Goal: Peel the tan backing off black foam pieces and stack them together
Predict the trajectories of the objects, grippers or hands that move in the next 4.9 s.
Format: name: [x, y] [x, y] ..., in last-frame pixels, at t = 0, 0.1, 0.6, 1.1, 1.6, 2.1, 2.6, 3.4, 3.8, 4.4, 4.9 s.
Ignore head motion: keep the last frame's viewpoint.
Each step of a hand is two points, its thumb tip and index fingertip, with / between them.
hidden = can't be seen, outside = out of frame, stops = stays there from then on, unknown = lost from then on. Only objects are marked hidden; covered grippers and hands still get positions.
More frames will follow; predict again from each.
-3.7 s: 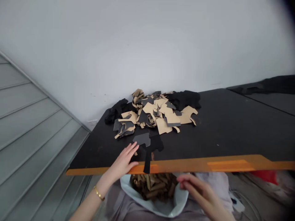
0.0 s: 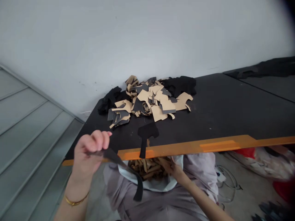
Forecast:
dark grey foam piece: [115, 158] [123, 152] [129, 136] [132, 131] [122, 129] [130, 125] [133, 132] [141, 131] stops
left hand: [98, 154]/[92, 155] [112, 143]/[106, 139] [126, 123]/[122, 120] [131, 118]/[128, 116] [122, 117]/[122, 115] [129, 115]/[129, 113] [132, 120]/[131, 118] [143, 125]/[141, 122] [144, 126]/[142, 123] stops

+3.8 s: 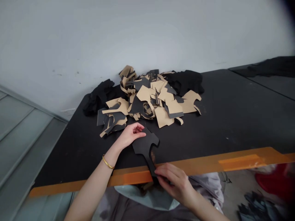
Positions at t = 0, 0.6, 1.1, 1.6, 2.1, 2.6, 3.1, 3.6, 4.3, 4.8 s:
right hand: [160, 176]/[155, 174] [160, 175]/[156, 173] [160, 174]/[156, 173] [160, 174]/[156, 173] [160, 175]/[155, 175] [160, 175]/[155, 175] [161, 173]/[155, 176] [168, 182]/[156, 176] [161, 191]/[152, 182] [161, 191]/[152, 182]

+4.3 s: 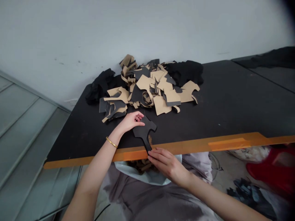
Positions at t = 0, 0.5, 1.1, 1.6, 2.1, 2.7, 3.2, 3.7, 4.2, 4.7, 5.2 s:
dark grey foam piece: [144, 130] [145, 130] [145, 129] [146, 128] [164, 101] [167, 101] [168, 100] [169, 98] [160, 104] [160, 106] [162, 106]
black fabric cutout: hidden hidden hidden [147, 128] [165, 102] [168, 102] [169, 101] [169, 100] [161, 105] [161, 107] [163, 107]
left hand: [146, 125]/[144, 118] [147, 125]/[144, 118] [147, 129]/[139, 123] [149, 118]/[147, 115] [162, 106]/[161, 111] [169, 126]/[171, 114] [168, 135]/[173, 112] [169, 130]/[171, 111] [161, 107]/[158, 108] [159, 105]/[158, 108] [159, 107]/[157, 107]
right hand: [155, 164]/[147, 158] [155, 164]/[147, 159] [154, 164]/[147, 158] [160, 134]/[166, 114] [173, 86]/[169, 95] [176, 86]/[179, 96] [177, 86]/[179, 96] [178, 85]/[180, 95] [170, 89]/[170, 97] [169, 90]/[170, 100] [173, 89]/[170, 100]

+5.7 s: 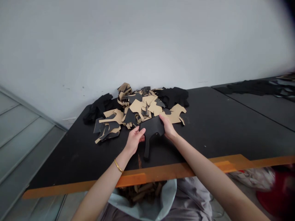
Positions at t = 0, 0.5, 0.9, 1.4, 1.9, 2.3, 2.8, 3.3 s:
dark grey foam piece: [152, 128] [152, 127] [150, 126] [155, 120] [157, 118] [158, 113] [155, 112] [152, 112]
black fabric cutout: [152, 130] [152, 128] [150, 127] [156, 121] [158, 119] [158, 115] [155, 113] [152, 114]
left hand: [147, 129]/[146, 129] [151, 135]/[150, 133] [151, 134]/[150, 132] [156, 140]/[156, 137] [159, 152]/[159, 134] [149, 132]/[147, 131] [152, 134]/[146, 131] [152, 132]/[148, 133]
right hand: [159, 113]/[156, 118] [158, 113]/[157, 121] [156, 116]/[155, 122] [163, 111]/[161, 116] [166, 110]/[163, 113] [168, 107]/[164, 111] [148, 119]/[150, 122] [152, 116]/[149, 124]

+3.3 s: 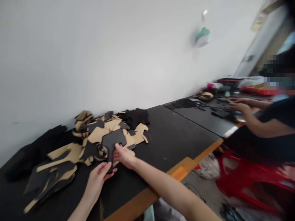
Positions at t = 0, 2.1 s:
right hand: [114, 143]/[112, 154] [187, 126]/[191, 122]

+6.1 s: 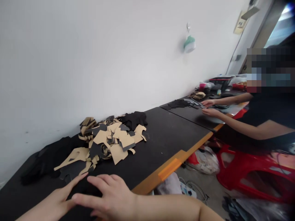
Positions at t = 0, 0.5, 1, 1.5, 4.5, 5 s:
stack of black cutouts: [84, 195] [90, 208] [91, 170] [102, 178] [105, 180] [103, 185]
right hand: [86, 213]/[75, 196] [93, 215]/[81, 208] [108, 178]/[105, 162] [151, 135]/[152, 126] outside [112, 171]/[114, 161]

